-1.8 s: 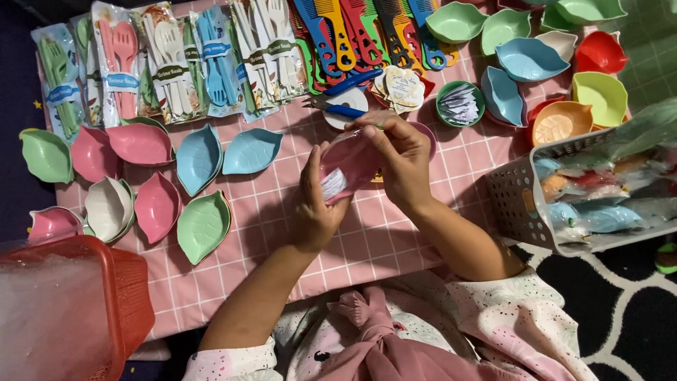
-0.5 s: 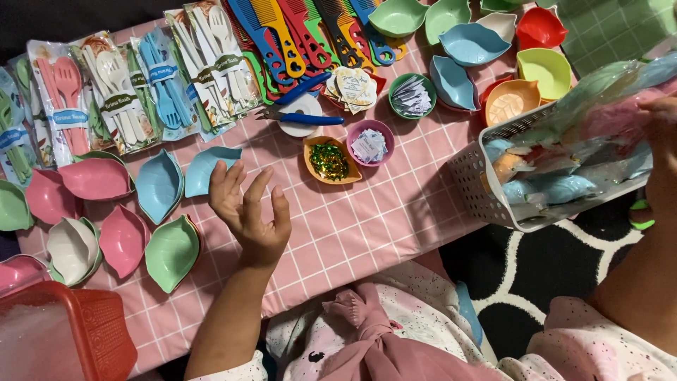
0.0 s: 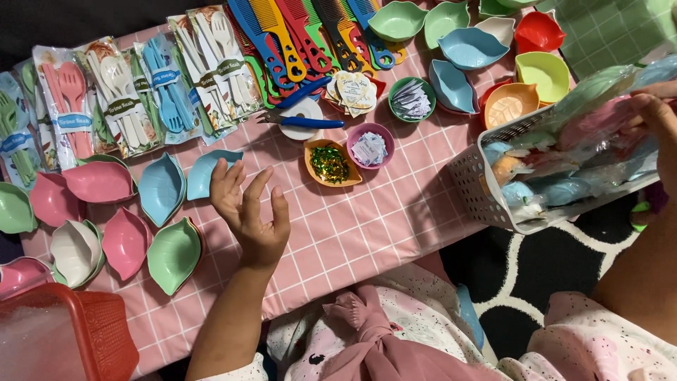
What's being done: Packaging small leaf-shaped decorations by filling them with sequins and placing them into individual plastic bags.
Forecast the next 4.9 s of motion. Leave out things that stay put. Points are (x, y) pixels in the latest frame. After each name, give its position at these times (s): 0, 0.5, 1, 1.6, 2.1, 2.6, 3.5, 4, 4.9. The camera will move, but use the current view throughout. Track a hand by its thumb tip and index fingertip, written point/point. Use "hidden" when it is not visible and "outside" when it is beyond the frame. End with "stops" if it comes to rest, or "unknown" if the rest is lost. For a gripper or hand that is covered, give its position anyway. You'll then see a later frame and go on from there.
pink leaf dish in clear bag: (601, 120) (584, 131) stops
blue leaf-shaped dish: (453, 86) (453, 86) (453, 86) (453, 86) (453, 86) (453, 86) (463, 100) (444, 43) (268, 159)
clear plastic bag: hidden hidden hidden hidden outside (122, 337) (287, 252) (288, 254) (263, 244)
left hand: (273, 187)/(270, 172) (272, 185)/(267, 169) (288, 216)/(289, 206) outside outside unknown
right hand: (636, 99)/(628, 104) (665, 128)/(664, 110) (407, 218)/(402, 219) (404, 206)/(402, 209) (401, 206)/(399, 209) (394, 204)/(394, 210) (396, 69)/(422, 67) (415, 69)/(414, 63) (276, 204)/(275, 202)

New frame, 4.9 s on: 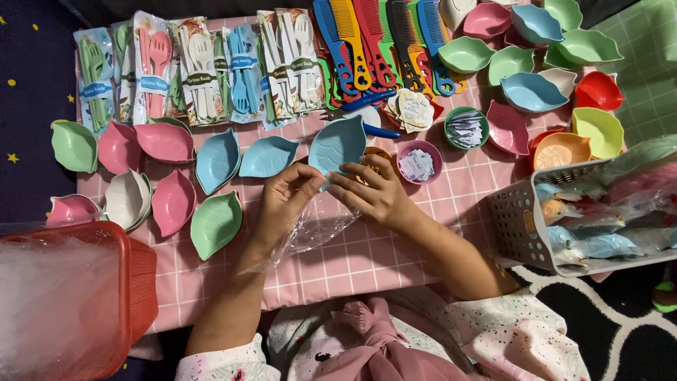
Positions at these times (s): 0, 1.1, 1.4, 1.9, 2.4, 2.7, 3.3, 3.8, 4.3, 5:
blue leaf-shaped dish: (337, 146) (379, 157) (353, 189) (347, 201) (340, 203) (341, 197) (348, 196) (343, 211) (356, 210) (343, 195)
clear plastic bag: (312, 224) (341, 220) (340, 222) (332, 224) (332, 220) (334, 215) (341, 215) (336, 210) (356, 205) (342, 186)
left hand: (322, 178)/(324, 178) (335, 185)/(337, 185) (334, 183)/(329, 176) (334, 209)/(332, 162) (334, 193)/(325, 159) (332, 186)/(324, 157) (344, 185)/(341, 158) (323, 169)/(326, 161) (337, 187)/(353, 188) (321, 179)/(336, 171)
right hand: (335, 189)/(332, 188) (407, 131)/(404, 127) (370, 158)/(369, 157) (356, 173)/(357, 172) (346, 188)/(358, 176) (350, 187)/(354, 172) (353, 183)/(352, 170) (350, 180)/(350, 176) (375, 158)/(377, 148) (429, 159)/(429, 153)

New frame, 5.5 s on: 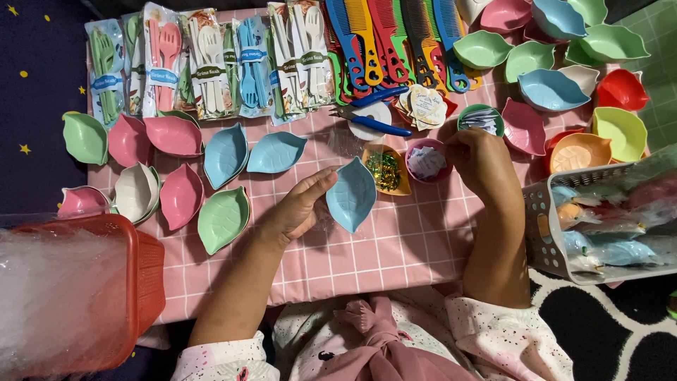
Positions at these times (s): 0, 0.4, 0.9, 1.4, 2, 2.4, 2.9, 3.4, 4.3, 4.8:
blue leaf-shaped dish: (351, 195) (353, 196) (355, 198) (356, 199) (356, 200) (368, 215) (372, 221) (362, 193) (358, 201) (356, 240)
clear plastic bag: (350, 186) (352, 188) (354, 189) (355, 190) (355, 192) (370, 207) (373, 212) (363, 190) (359, 195) (357, 232)
small white paper label: hidden hidden hidden hidden (435, 143) (431, 131) (386, 189) (365, 204) (360, 210) (347, 248)
left hand: (330, 176)/(344, 170) (331, 177)/(344, 171) (333, 180)/(347, 175) (336, 181)/(348, 176) (335, 181)/(349, 176) (357, 197)/(370, 188) (368, 203)/(380, 190) (341, 180)/(358, 164) (331, 166)/(351, 163) (363, 201)/(372, 209)
right hand: (444, 153)/(445, 147) (443, 152)/(442, 140) (446, 151)/(442, 137) (433, 169)/(436, 147) (434, 154)/(436, 145) (442, 131)/(445, 116) (389, 181)/(388, 176) (399, 159)/(394, 132) (379, 160)/(381, 158) (369, 197)/(361, 194)

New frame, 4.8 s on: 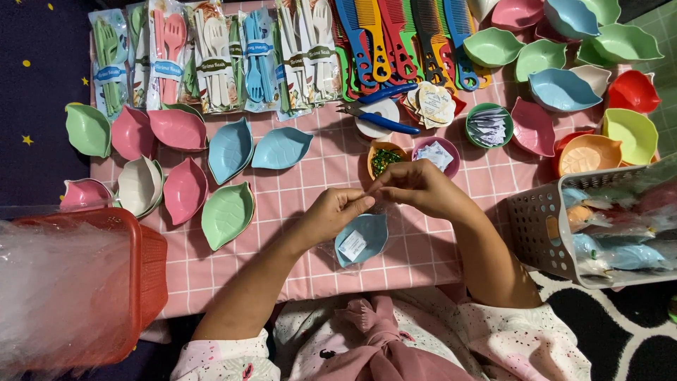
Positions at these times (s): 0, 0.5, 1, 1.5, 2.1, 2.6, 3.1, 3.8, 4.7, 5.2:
blue leaf-shaped dish: (362, 238) (364, 234) (363, 232) (357, 234) (357, 230) (365, 226) (356, 221) (364, 216) (356, 219) (347, 219)
clear plastic bag: (363, 230) (364, 226) (363, 225) (351, 231) (349, 227) (364, 221) (356, 217) (363, 212) (355, 215) (347, 215)
small white paper label: (352, 246) (358, 241) (357, 240) (348, 240) (349, 238) (361, 231) (352, 227) (364, 221) (355, 224) (345, 224)
left hand: (369, 199)/(378, 207) (369, 191)/(373, 186) (368, 190)/(372, 191) (364, 195)/(369, 200) (359, 193)/(361, 194) (368, 195)/(358, 188) (348, 184)/(346, 187) (347, 187)/(348, 186) (343, 187)/(343, 190) (337, 179)/(340, 187)
right hand: (376, 194)/(368, 191) (379, 183)/(370, 187) (378, 195)/(369, 183) (372, 202)/(372, 199) (363, 197)/(357, 187) (367, 190)/(365, 186) (359, 193)/(357, 191) (357, 183)/(351, 176) (356, 182)/(345, 165) (347, 188)/(341, 184)

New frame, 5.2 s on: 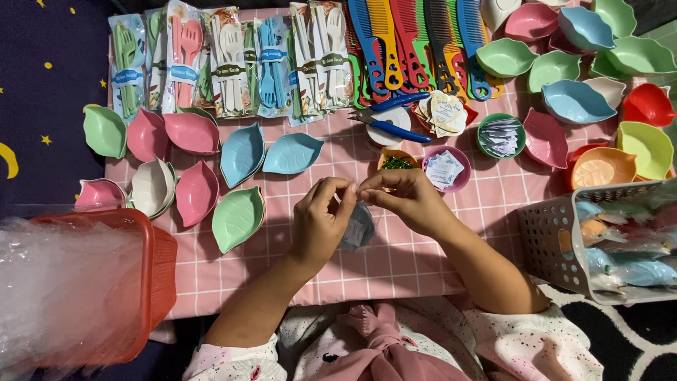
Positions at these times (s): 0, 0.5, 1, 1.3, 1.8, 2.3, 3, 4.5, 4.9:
blue leaf-shaped dish: (357, 226) (358, 231) (357, 224) (358, 223) (361, 221) (362, 221) (353, 214) (355, 209) (366, 208)
clear plastic bag: (357, 222) (358, 227) (357, 221) (358, 220) (361, 218) (362, 218) (355, 211) (357, 207) (368, 207)
left hand: (348, 187)/(351, 195) (353, 193)/(355, 193) (347, 191)/(347, 193) (347, 187)/(347, 193) (353, 190)/(354, 195) (351, 191)/(351, 192) (356, 194)/(356, 195) (367, 190)/(379, 191) (371, 193)/(383, 198)
right hand: (358, 196)/(352, 191) (361, 190)/(354, 185) (361, 195)/(357, 190) (361, 194)/(356, 191) (359, 194)/(355, 186) (359, 193)/(359, 188) (362, 191)/(358, 194) (372, 181)/(374, 190) (373, 182)/(381, 194)

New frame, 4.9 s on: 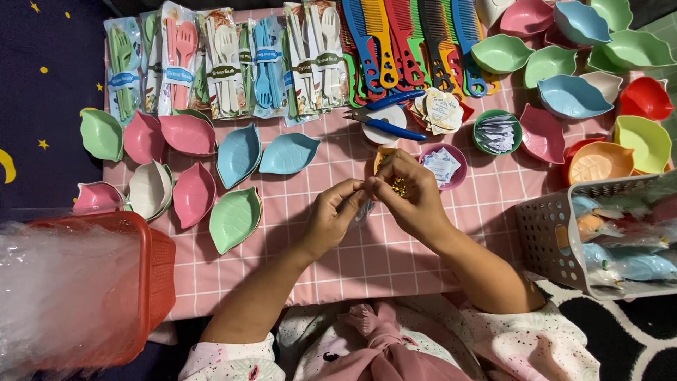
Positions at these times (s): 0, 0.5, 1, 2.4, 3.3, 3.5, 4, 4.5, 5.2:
blue leaf-shaped dish: (363, 206) (350, 213) stops
clear plastic bag: (364, 205) (349, 212) (347, 214) (349, 216) stops
left hand: (367, 191)/(379, 196) (344, 176)/(354, 186) (342, 175)/(352, 185) (353, 179)/(360, 188) (354, 178)/(363, 189) (354, 179)/(363, 189) (356, 178)/(364, 190) (360, 180)/(368, 190) (363, 186)/(372, 194)
right hand: (368, 180)/(377, 192) (405, 171)/(402, 166) (387, 184)/(392, 180) (398, 173)/(397, 166) (392, 178)/(390, 173) (394, 176)/(392, 169) (398, 171)/(397, 164) (384, 178)/(387, 179) (373, 176)/(362, 182)

